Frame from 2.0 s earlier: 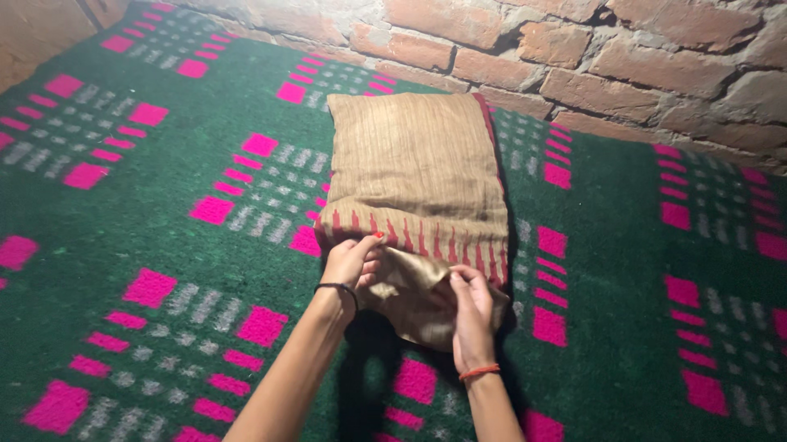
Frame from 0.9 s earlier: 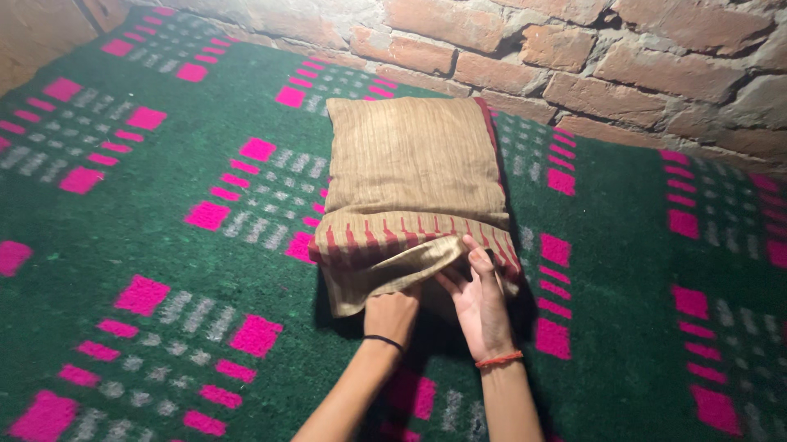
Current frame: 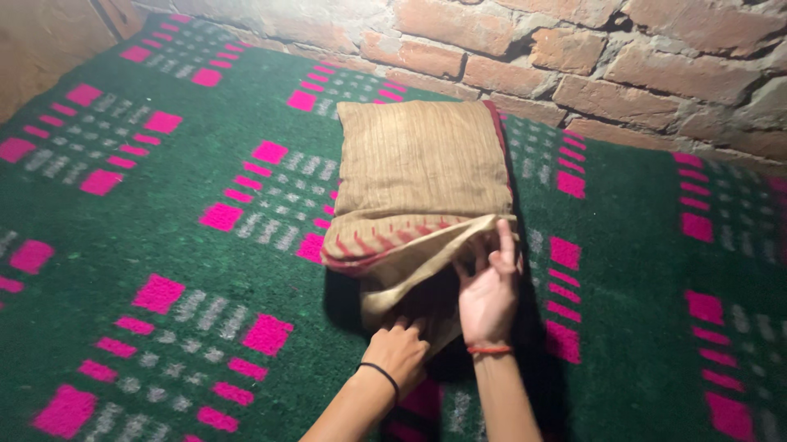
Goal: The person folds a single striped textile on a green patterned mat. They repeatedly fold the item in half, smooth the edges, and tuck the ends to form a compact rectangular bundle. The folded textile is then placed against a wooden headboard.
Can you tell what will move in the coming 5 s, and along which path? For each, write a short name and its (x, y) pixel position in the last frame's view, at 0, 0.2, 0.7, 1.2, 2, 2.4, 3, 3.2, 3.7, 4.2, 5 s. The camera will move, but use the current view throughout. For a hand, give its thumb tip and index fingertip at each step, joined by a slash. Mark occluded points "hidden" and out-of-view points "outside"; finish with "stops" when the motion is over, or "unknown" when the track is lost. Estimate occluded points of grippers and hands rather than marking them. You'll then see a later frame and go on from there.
left hand: (417, 374)/(416, 355) (425, 370)/(417, 347) (403, 245)/(421, 249) (390, 223)/(411, 228) (395, 265)/(388, 267) (366, 303)/(353, 292) (442, 248)/(432, 260) (440, 252)/(426, 268) (363, 242)/(383, 247) (348, 260)/(351, 254) (366, 291)/(380, 234)
right hand: (492, 259)/(498, 221) (502, 252)/(507, 212) (486, 250)/(494, 222) (453, 295)/(451, 288) (444, 255)/(443, 272) (488, 239)/(468, 238) (458, 263)/(469, 250) (461, 272)/(485, 276) (525, 257)/(506, 249) (514, 256)/(506, 247) (493, 261)/(501, 255)

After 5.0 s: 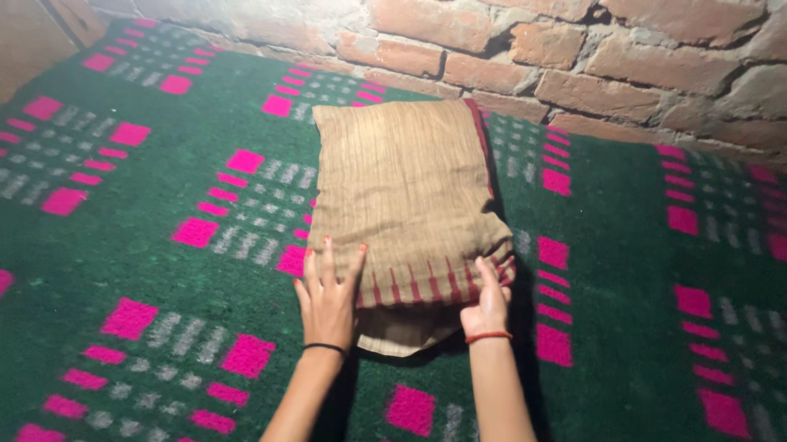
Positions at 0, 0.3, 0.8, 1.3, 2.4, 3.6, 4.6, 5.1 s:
tan and red striped textile bundle: (403, 211) (437, 201) (335, 237) (332, 267) (321, 268) (329, 275) (329, 271) (322, 271)
left hand: (351, 301)/(361, 242) (394, 296)/(411, 244) (443, 309)/(426, 268) (397, 430)/(395, 399) (350, 328)/(342, 289) (357, 370)/(357, 348) (288, 360)/(291, 344) (335, 366)/(330, 322)
right hand: (479, 262)/(486, 255) (534, 215)/(552, 199) (290, 359)/(296, 358) (333, 439)/(322, 408) (433, 331)/(419, 307) (446, 370)/(440, 338) (466, 304)/(463, 285) (432, 310)/(439, 281)

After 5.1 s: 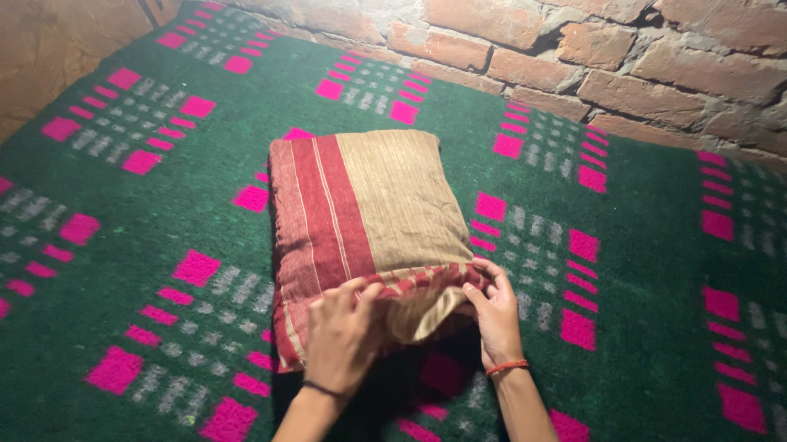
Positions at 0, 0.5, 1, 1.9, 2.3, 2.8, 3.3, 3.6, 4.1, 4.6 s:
left hand: (378, 323)/(377, 283) (375, 271)/(380, 252) (378, 354)/(378, 353) (349, 359)/(357, 355) (335, 373)/(354, 363) (326, 366)/(330, 360) (292, 355)/(316, 351) (272, 337)/(289, 337) (262, 349)/(280, 346) (285, 367)/(304, 360)
right hand: (466, 286)/(474, 261) (496, 293)/(498, 276) (396, 313)/(400, 285) (493, 309)/(483, 312) (488, 308)/(481, 311) (498, 299)/(489, 306) (477, 298)/(470, 295) (470, 290)/(463, 298) (482, 293)/(462, 292) (477, 308)/(460, 317)

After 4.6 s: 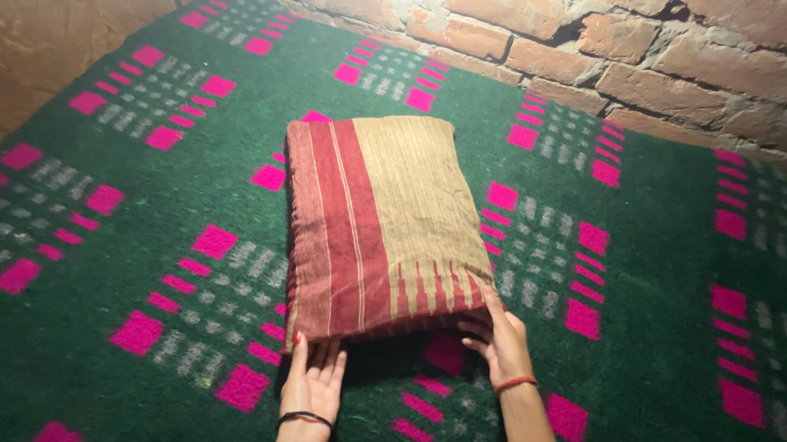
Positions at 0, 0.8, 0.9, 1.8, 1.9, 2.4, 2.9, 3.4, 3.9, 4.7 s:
left hand: (299, 342)/(317, 337) (286, 347)/(304, 340) (304, 349)/(322, 341) (434, 311)/(436, 325) (437, 313)/(438, 328) (297, 343)/(321, 342) (309, 349)/(314, 356) (397, 288)/(394, 257) (340, 295)/(330, 259) (352, 204)/(343, 175)
right hand: (489, 293)/(472, 302) (505, 312)/(500, 312) (504, 318)/(500, 317) (483, 279)/(461, 267) (485, 278)/(463, 266) (519, 305)/(499, 311) (504, 304)/(503, 308) (479, 264)/(486, 238) (481, 263)/(494, 249) (434, 240)/(445, 214)

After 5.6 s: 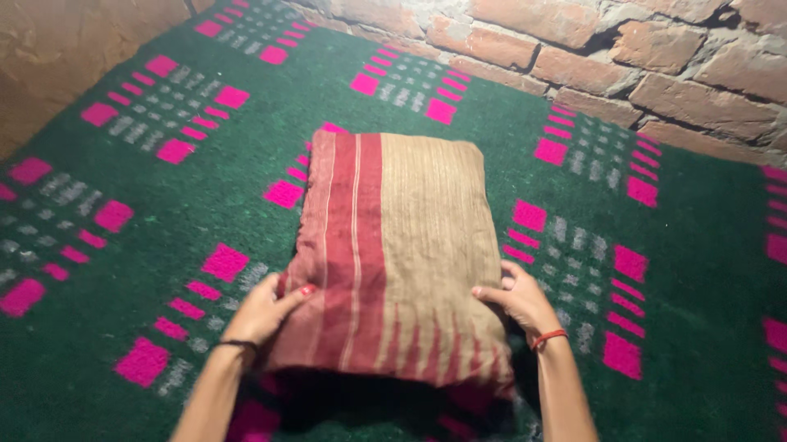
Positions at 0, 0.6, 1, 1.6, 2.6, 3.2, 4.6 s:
tan and red striped textile bundle: (393, 258) (335, 265) (334, 271) (349, 261) (387, 257) (379, 258) (370, 256)
left hand: (311, 292)/(299, 295) (338, 251)/(332, 219) (287, 254)/(269, 224) (234, 266)/(235, 278) (231, 324)/(245, 321) (336, 274)/(327, 241) (306, 257)/(305, 222)
right hand: (475, 290)/(487, 263) (393, 314)/(405, 320) (407, 210)/(413, 189) (425, 174)/(441, 159) (528, 268)/(523, 263) (445, 248)/(452, 218) (398, 242)/(404, 204)

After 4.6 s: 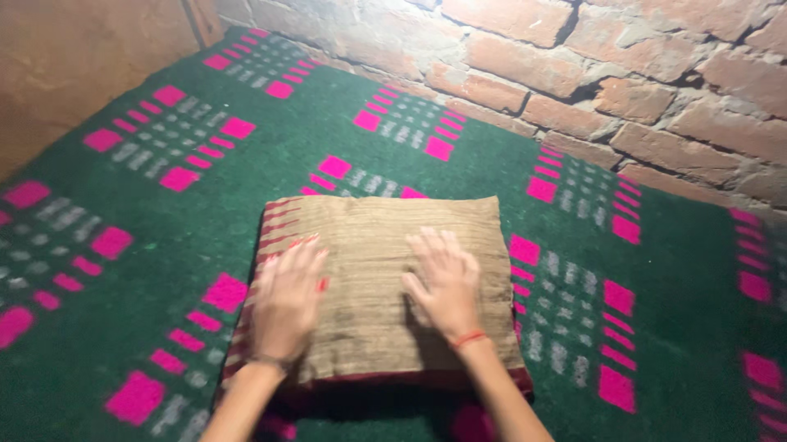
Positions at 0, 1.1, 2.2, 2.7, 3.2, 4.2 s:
tan and red striped textile bundle: (381, 290) (398, 288) (402, 297) (397, 270) (342, 226) (161, 199)
left hand: (319, 289)/(321, 255) (292, 265)/(278, 279) (300, 277)/(284, 281) (287, 296)/(269, 293) (193, 266)/(185, 275) (119, 285)/(98, 299)
right hand: (407, 276)/(414, 240) (523, 279)/(515, 292) (516, 287)/(521, 286) unknown

